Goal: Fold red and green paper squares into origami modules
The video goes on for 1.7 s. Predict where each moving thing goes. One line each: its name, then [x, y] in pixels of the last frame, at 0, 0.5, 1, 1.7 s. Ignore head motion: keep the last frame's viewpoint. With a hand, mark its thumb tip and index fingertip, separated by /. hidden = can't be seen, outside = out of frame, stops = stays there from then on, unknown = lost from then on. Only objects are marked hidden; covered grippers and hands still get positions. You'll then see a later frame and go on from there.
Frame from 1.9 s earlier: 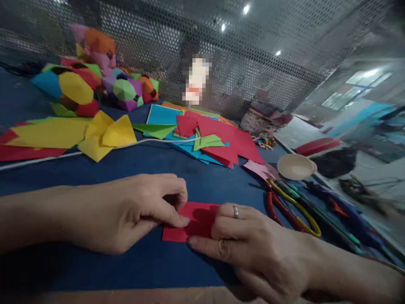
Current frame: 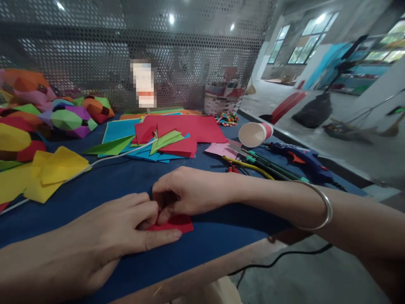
red paper square: [170, 221] [176, 216] [157, 224] [157, 229]
right hand: [162, 219]/[165, 214] [174, 201]/[161, 211] [162, 195]/[177, 196] [156, 191]/[177, 200]

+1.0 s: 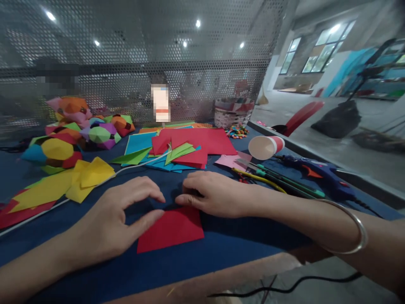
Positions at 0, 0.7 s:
left hand: [159, 207]/[165, 204] [166, 236]/[168, 223]

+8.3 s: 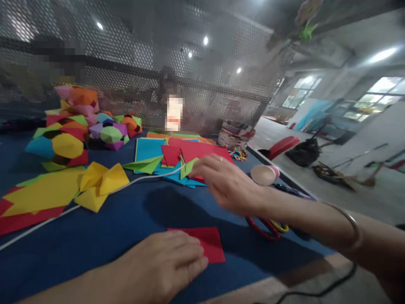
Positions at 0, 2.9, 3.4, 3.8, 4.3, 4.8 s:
red paper square: [197, 244] [196, 246] [195, 249] [197, 249] [195, 247] [206, 236]
right hand: [205, 176]/[189, 178] [218, 297]/[217, 283] [222, 300]/[211, 277] [226, 288]/[213, 280] [201, 272]/[211, 238] [215, 240]/[219, 247]

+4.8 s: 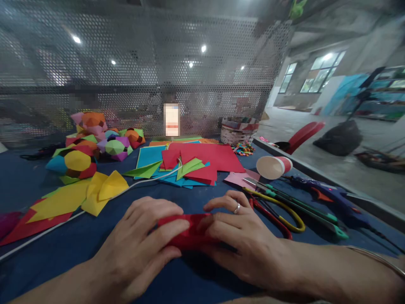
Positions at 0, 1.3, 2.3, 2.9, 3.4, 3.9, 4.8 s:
red paper square: [191, 232] [189, 244] [182, 233] [184, 229] [185, 227] [192, 242] [184, 230]
left hand: [171, 235]/[186, 224] [158, 249]/[175, 261] [178, 221]/[184, 230] [165, 207]/[163, 231] [171, 222]/[172, 221] [171, 236]/[173, 216] [147, 233]/[175, 233]
right hand: [201, 237]/[206, 244] [206, 259]/[207, 266] [199, 214]/[200, 203] [199, 202]/[202, 199] [201, 203]/[204, 199] [204, 215]/[204, 209] [209, 231]/[193, 210]

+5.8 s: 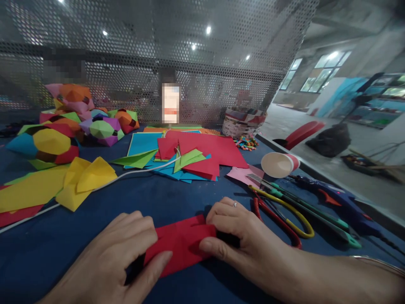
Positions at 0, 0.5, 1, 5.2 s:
red paper square: [180, 245] [178, 242] [177, 241] [175, 235]
left hand: [158, 241]/[153, 261] [166, 240]/[162, 237] [161, 234]/[150, 254] unknown
right hand: [192, 239]/[210, 253] [196, 225]/[214, 238] [191, 236]/[189, 220] [195, 286]/[179, 262]

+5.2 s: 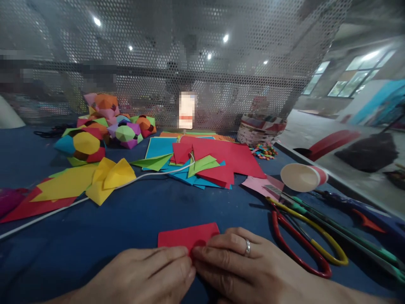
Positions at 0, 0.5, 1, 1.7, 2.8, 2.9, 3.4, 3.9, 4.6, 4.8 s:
red paper square: [189, 240] [192, 251] [191, 251] [197, 247] [203, 275] [203, 276] [197, 262] [195, 255] stops
right hand: [210, 295]/[193, 268] [230, 273]/[222, 278] [200, 262]/[199, 224] [202, 272]/[211, 240] [228, 282]/[226, 296] [226, 290]/[225, 302] [220, 289]/[221, 288] [209, 241]/[228, 255] [215, 239]/[229, 255] [216, 241]/[228, 256]

